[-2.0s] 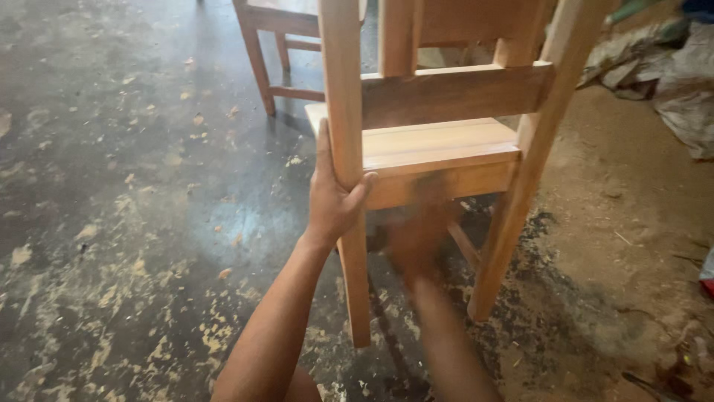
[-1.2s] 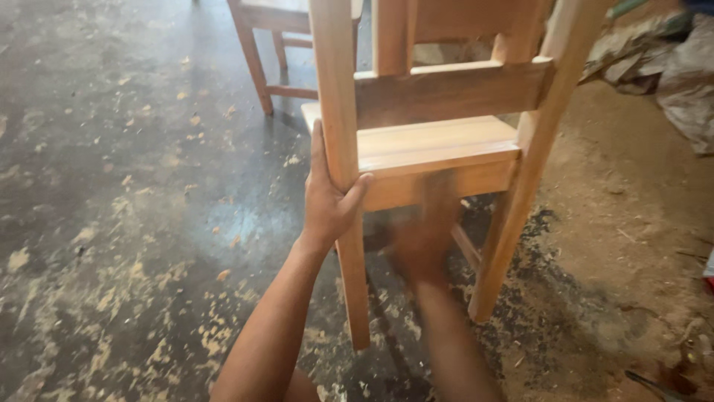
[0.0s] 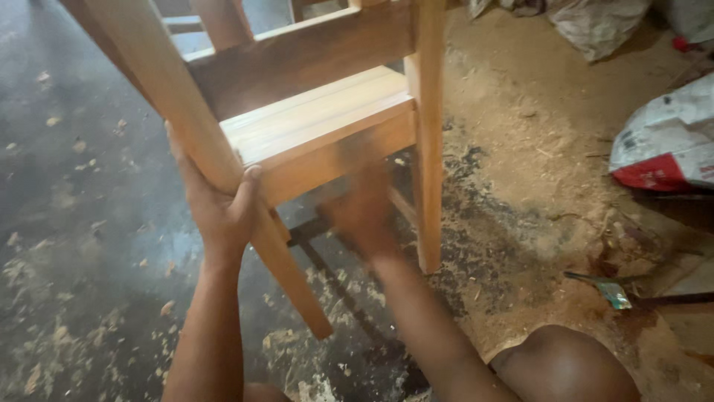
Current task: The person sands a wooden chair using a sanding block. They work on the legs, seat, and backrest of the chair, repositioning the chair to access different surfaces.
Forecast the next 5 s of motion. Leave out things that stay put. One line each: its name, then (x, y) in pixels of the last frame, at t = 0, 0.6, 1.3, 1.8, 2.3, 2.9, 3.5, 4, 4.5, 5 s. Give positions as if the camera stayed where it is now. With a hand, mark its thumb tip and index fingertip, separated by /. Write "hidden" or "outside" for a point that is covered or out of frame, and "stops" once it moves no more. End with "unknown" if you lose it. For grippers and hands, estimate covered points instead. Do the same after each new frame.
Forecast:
dark sanding block: (357, 151) (369, 152) (297, 216) (287, 209) (282, 208) (275, 199) (273, 196) (268, 203) (272, 195) (266, 204)
left hand: (251, 173)/(172, 128) (214, 175)/(178, 129) (209, 176)/(173, 133) (213, 174)/(175, 132) (212, 176)/(173, 129) (211, 173)/(168, 127) (210, 173)/(170, 127) (204, 178)/(166, 132) stops
right hand: (305, 204)/(347, 154) (337, 186)/(362, 156) (301, 223)/(307, 225) (277, 213)/(292, 212) (276, 218)/(289, 212) (267, 199)/(279, 188) (265, 195)/(276, 188) (256, 195)/(265, 191) (258, 194)/(273, 192) (254, 193)/(261, 198)

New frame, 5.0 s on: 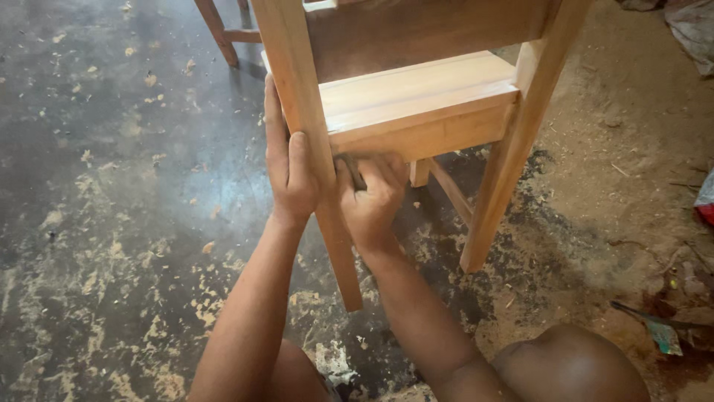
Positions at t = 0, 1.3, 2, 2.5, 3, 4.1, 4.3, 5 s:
dark sanding block: (353, 171) (352, 169) (355, 164) (353, 163) (353, 156) (352, 166) (357, 153) (361, 150)
right hand: (342, 157)/(349, 163) (337, 154)/(352, 163) (340, 152)/(352, 157) (339, 153)/(353, 166) (339, 150)/(354, 161) (338, 153)/(354, 151) (343, 148)/(357, 150) (345, 146)/(362, 146)

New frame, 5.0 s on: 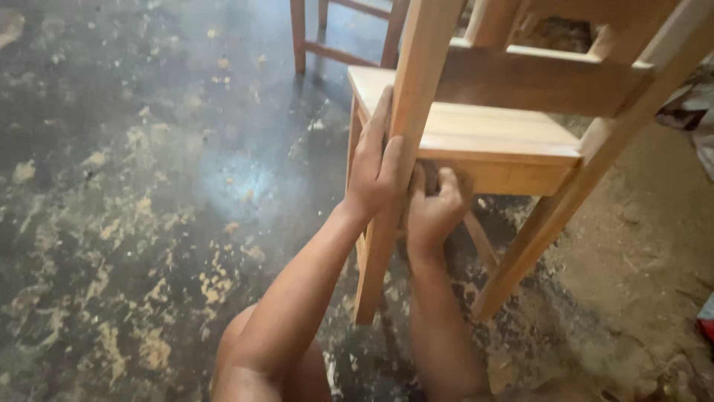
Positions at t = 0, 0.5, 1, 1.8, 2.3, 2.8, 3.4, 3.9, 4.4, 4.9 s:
dark sanding block: (430, 178) (429, 181) (428, 188) (430, 172) (426, 188) (423, 193) (424, 196) (447, 228) (475, 234) (543, 223)
left hand: (396, 141)/(385, 94) (397, 140)/(384, 91) (396, 140)/(384, 92) (395, 138)/(382, 93) (395, 141)/(386, 94) (393, 143)/(382, 94) (391, 147)/(384, 96) (395, 139)/(381, 98) (398, 146)/(381, 100) (410, 160)/(383, 105)
right hand: (417, 170)/(431, 174) (415, 171)/(431, 169) (417, 172)/(430, 171) (418, 168)/(431, 173) (416, 173)/(426, 173) (414, 177)/(424, 179) (415, 184)/(425, 187) (432, 219)/(446, 225) (472, 222)/(480, 226) (535, 224)/(535, 217)

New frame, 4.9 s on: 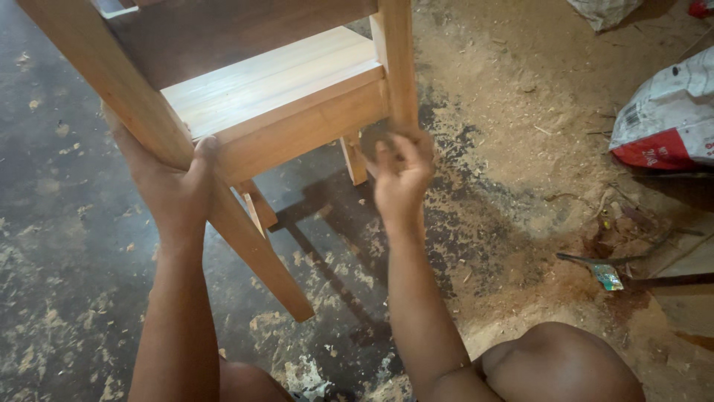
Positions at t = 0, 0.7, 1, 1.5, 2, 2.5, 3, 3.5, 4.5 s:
dark sanding block: (382, 143) (406, 108) (403, 122) (368, 105) (362, 123) (355, 152) (241, 216) (251, 226) (229, 202)
left hand: (205, 146)/(116, 107) (197, 150)/(93, 110) (195, 157)/(108, 116) (200, 158)/(114, 122) (197, 157)/(107, 127) (195, 159)/(105, 128) (199, 151)/(107, 127) (199, 149)/(104, 120) (193, 144)/(85, 106)
right hand: (374, 147)/(372, 141) (411, 104)/(408, 102) (399, 120)/(405, 123) (332, 139)/(357, 114) (348, 140)/(361, 120) (354, 159)/(355, 138) (248, 226)/(241, 199) (235, 270)/(252, 214) (217, 259)/(231, 197)

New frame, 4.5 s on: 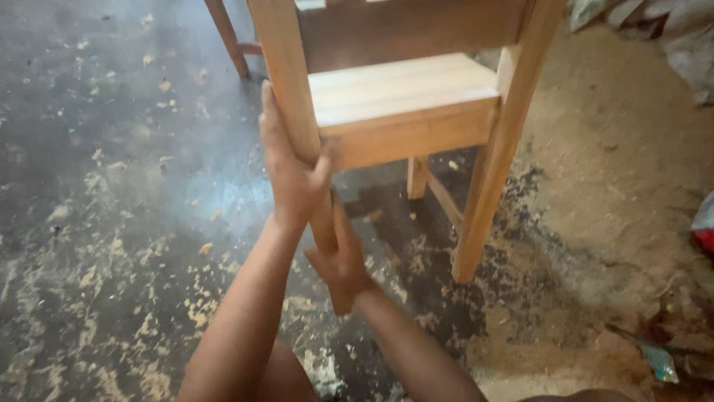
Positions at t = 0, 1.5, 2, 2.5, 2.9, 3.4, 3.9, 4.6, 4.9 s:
dark sanding block: (332, 199) hidden hidden hidden (337, 204) hidden hidden outside outside
left hand: (328, 140)/(264, 88) (324, 144)/(271, 81) (330, 143)/(290, 120) (329, 134)/(299, 116) (265, 122)/(264, 84) (238, 112)/(284, 72) (221, 109)/(287, 72) (287, 114)/(312, 119) (280, 106)/(307, 100)
right hand: (310, 248)/(335, 195) (329, 298)/(346, 257) (342, 312)/(360, 275) (334, 322)/(358, 282) (302, 250)/(337, 211) (295, 190)/(325, 139) (279, 135)/(315, 66) (254, 66)/outside (243, 78)/outside

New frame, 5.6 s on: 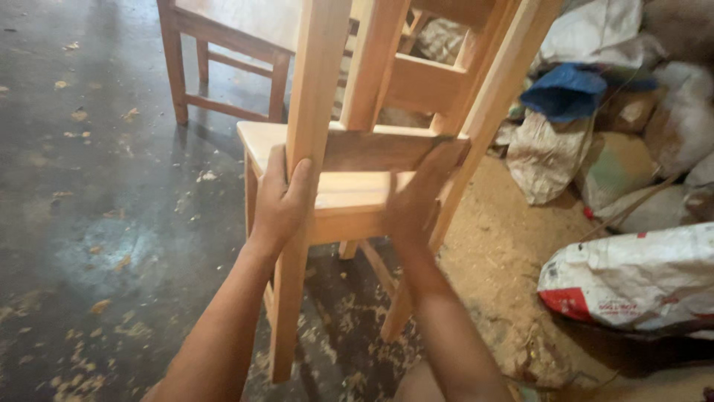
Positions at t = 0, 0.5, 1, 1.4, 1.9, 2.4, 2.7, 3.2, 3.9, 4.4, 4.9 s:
dark sanding block: (446, 146) (393, 150) (367, 145) (386, 147) (473, 98) (402, 90) (411, 84) (462, 85) (448, 82) (388, 71) (397, 46)
left hand: (305, 161)/(303, 155) (318, 164)/(311, 152) (318, 163)/(309, 153) (316, 164)/(308, 152) (315, 165)/(307, 156) (317, 166)/(311, 155) stops
right hand: (383, 169)/(431, 138) (351, 189)/(402, 147) (341, 200)/(384, 149) (338, 198)/(389, 151) (407, 122)/(473, 94) (358, 145)/(419, 104) (368, 137)/(430, 97) (376, 129)/(442, 85) (399, 116)/(470, 86) (353, 115)/(411, 75) (333, 115)/(397, 57)

